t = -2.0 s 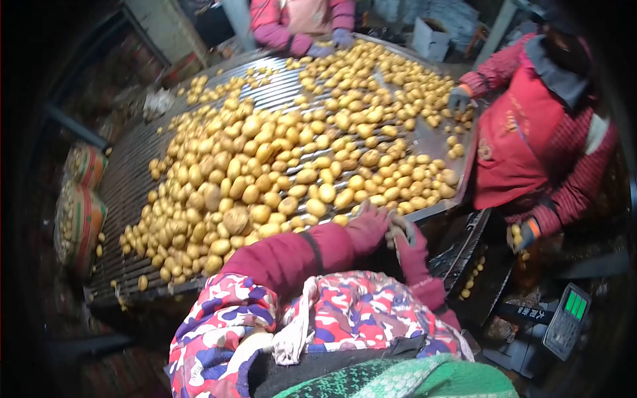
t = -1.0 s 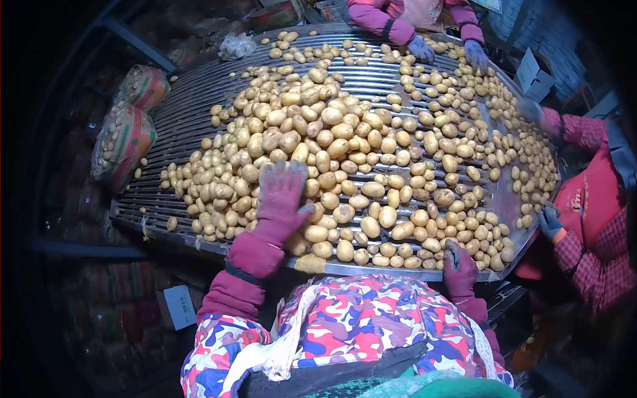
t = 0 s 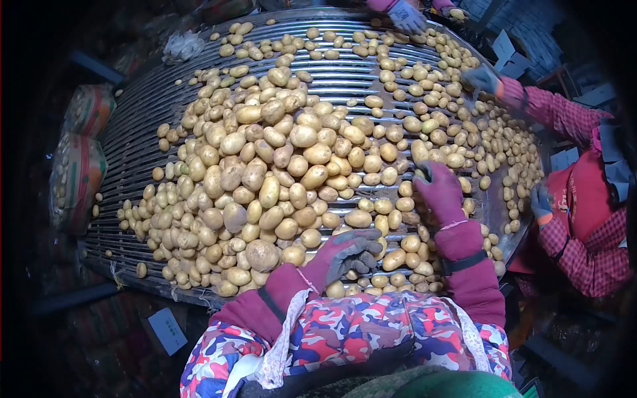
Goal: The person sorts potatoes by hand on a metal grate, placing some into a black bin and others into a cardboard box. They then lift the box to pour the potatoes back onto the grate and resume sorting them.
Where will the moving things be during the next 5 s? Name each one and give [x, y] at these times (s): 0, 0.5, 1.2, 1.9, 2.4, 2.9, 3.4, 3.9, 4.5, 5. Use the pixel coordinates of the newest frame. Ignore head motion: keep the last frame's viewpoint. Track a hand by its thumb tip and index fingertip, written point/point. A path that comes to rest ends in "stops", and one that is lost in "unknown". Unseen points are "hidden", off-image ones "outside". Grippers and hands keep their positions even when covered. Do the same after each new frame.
pile of loose potatoes: [269, 179] [269, 179] [269, 179] [269, 179] [265, 168] [287, 178] stops
handful of small potatoes: hidden hidden [350, 250] [345, 235] [358, 257] [355, 254] [357, 247] stops
left hand: [363, 241]/[376, 236] [339, 220]/[366, 215] [354, 237]/[370, 231] [330, 217]/[357, 214] [360, 240]/[376, 247] [357, 239]/[376, 239] [354, 228]/[374, 228] stops
right hand: [415, 180]/[421, 162] [378, 201]/[384, 170] [425, 132]/[427, 119] [354, 238]/[343, 206] [330, 179]/[319, 142] [381, 264]/[380, 232] [401, 271]/[409, 240] [468, 223]/[473, 206] [455, 214]/[466, 198] [502, 272]/[482, 247]

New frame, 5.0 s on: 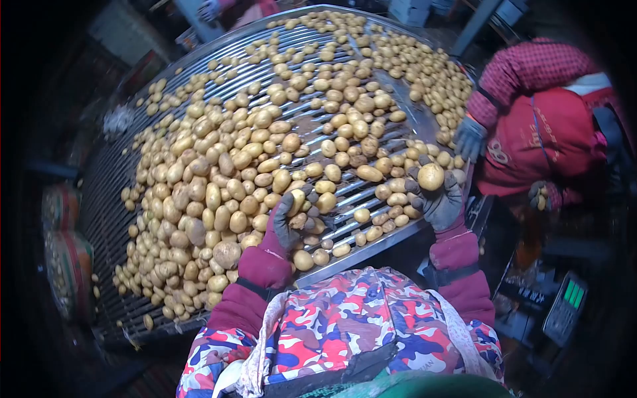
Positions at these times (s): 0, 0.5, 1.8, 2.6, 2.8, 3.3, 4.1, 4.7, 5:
pile of loose potatoes: [234, 174] [234, 174] [264, 164] [242, 157] [237, 171] [247, 159] [347, 114] [394, 101] [394, 101]
round yellow potato: [431, 177] [468, 275] hidden hidden hidden hidden hidden hidden hidden
left hand: [286, 193]/[308, 189] [291, 196]/[315, 191] [279, 241]/[277, 192] [329, 172]/[318, 125] [209, 201]/[181, 167] [308, 165]/[297, 123] [266, 217]/[247, 170] [337, 166]/[335, 126] [334, 171]/[337, 130]
right hand: [451, 170]/[418, 159] [487, 271]/[475, 258] [464, 299]/[469, 293] [394, 210]/[405, 182] [395, 211]/[402, 183] [396, 211]/[402, 184] [387, 196]/[396, 173] [387, 209]/[397, 186] [388, 212]/[397, 192]

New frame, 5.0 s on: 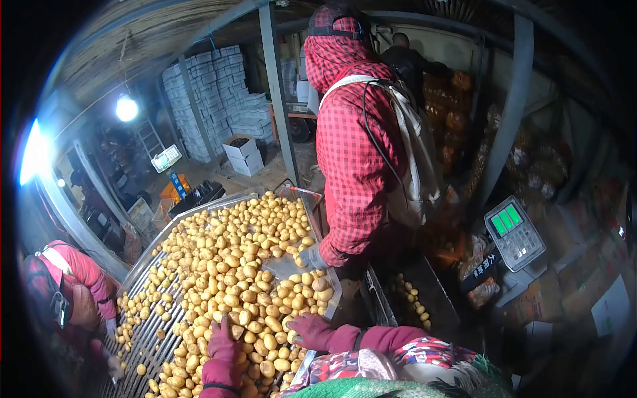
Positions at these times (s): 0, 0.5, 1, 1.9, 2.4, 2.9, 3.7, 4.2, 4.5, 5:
pile of loose potatoes: [234, 279] [234, 279] [234, 279] [234, 279] [234, 279] [234, 279] [234, 279] [234, 279] [234, 279] [222, 316]
left hand: [242, 341]/[224, 314] [242, 339]/[222, 313] [240, 338]/[221, 313] [238, 343]/[224, 314] [241, 348]/[232, 320] [243, 315]/[250, 294] [263, 351]/[250, 322] [256, 368]/[248, 341] [260, 348]/[266, 330] [234, 380]/[203, 362]

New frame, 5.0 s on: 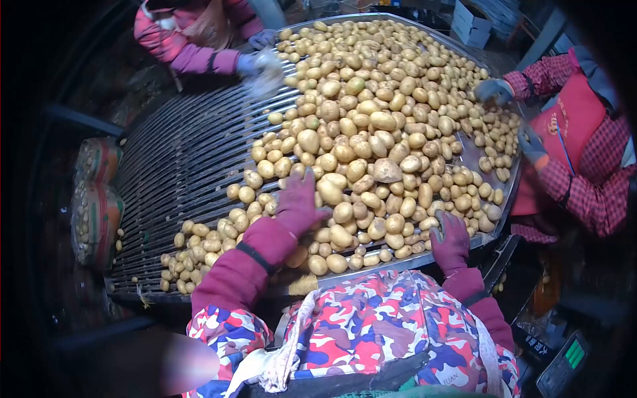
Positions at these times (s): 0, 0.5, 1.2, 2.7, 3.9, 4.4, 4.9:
pile of loose potatoes: [378, 139] [362, 148] [349, 160] [372, 135] [404, 141] stops
handful of large rough potatoes: hidden [385, 171] [392, 204] [315, 221] [472, 327] outside hidden
left hand: [328, 210]/[313, 168] [327, 225]/[318, 184] [234, 264]/[196, 243] [285, 213]/[278, 186] [395, 276]/[417, 251] [396, 271]/[412, 251] [393, 271]/[414, 250]
right hand: [433, 232]/[440, 211] [416, 208]/[420, 181] [406, 192]/[384, 185] [306, 222]/[306, 190] [490, 330]/[481, 308] outside [488, 366]/[487, 359]

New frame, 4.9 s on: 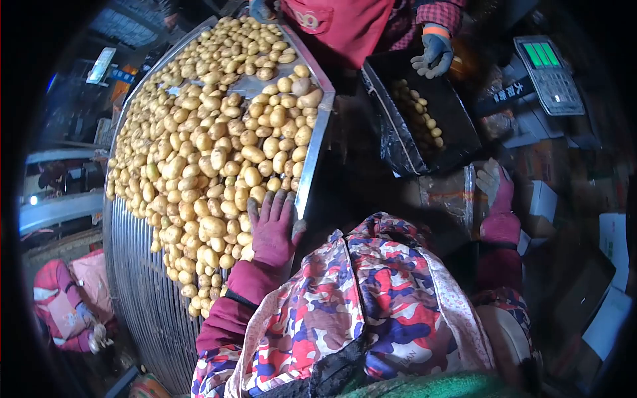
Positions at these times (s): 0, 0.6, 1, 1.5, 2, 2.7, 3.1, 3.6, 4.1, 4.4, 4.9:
pile of loose potatoes: [204, 149] [201, 189] [197, 216] [197, 206] [199, 206] [198, 184] [192, 181] [193, 171] [193, 166] [205, 194] [181, 206]
left hand: [302, 225]/[290, 195] [228, 308]/[192, 303] [245, 348]/[221, 365] [211, 291]/[180, 284] [230, 377]/[223, 383] [181, 256]/[161, 259] [178, 249]/[157, 249] [166, 287]/[155, 295] [170, 242]/[151, 234] [208, 338]/[183, 343] [269, 338]/[230, 345]
right hand: [497, 163]/[490, 160] [264, 187]/[247, 175] [199, 231]/[172, 227] [190, 220]/[170, 225] [191, 225]/[171, 223] [196, 216]/[173, 214] [179, 187]/[154, 191] [174, 170]/[150, 159] [171, 175]/[149, 162] [174, 170]/[152, 160] [211, 315]/[198, 318]

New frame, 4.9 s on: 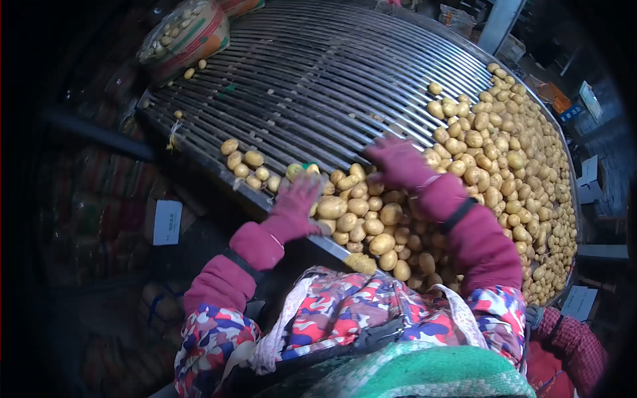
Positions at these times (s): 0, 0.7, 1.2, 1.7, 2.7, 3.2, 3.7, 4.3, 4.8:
pile of loose potatoes: [478, 184] [502, 163] [509, 173] [505, 187] [495, 187] [494, 183] [493, 188] [477, 151] [463, 113]
left hand: [321, 231]/[321, 178] [405, 244]/[433, 234] [352, 151]/[355, 114] [340, 193]/[329, 161] [387, 244]/[399, 200] [404, 240]/[443, 230] [436, 237]/[475, 217] [268, 117]/[261, 83] [231, 109]/[218, 87]
right hand: [373, 178]/[370, 153] [426, 179]/[433, 176] [499, 171]/[507, 168] [501, 165]/[511, 157] [428, 254]/[467, 230] [425, 247]/[445, 230] [478, 224]/[490, 210] [434, 184]/[443, 161] [388, 146]/[394, 129]

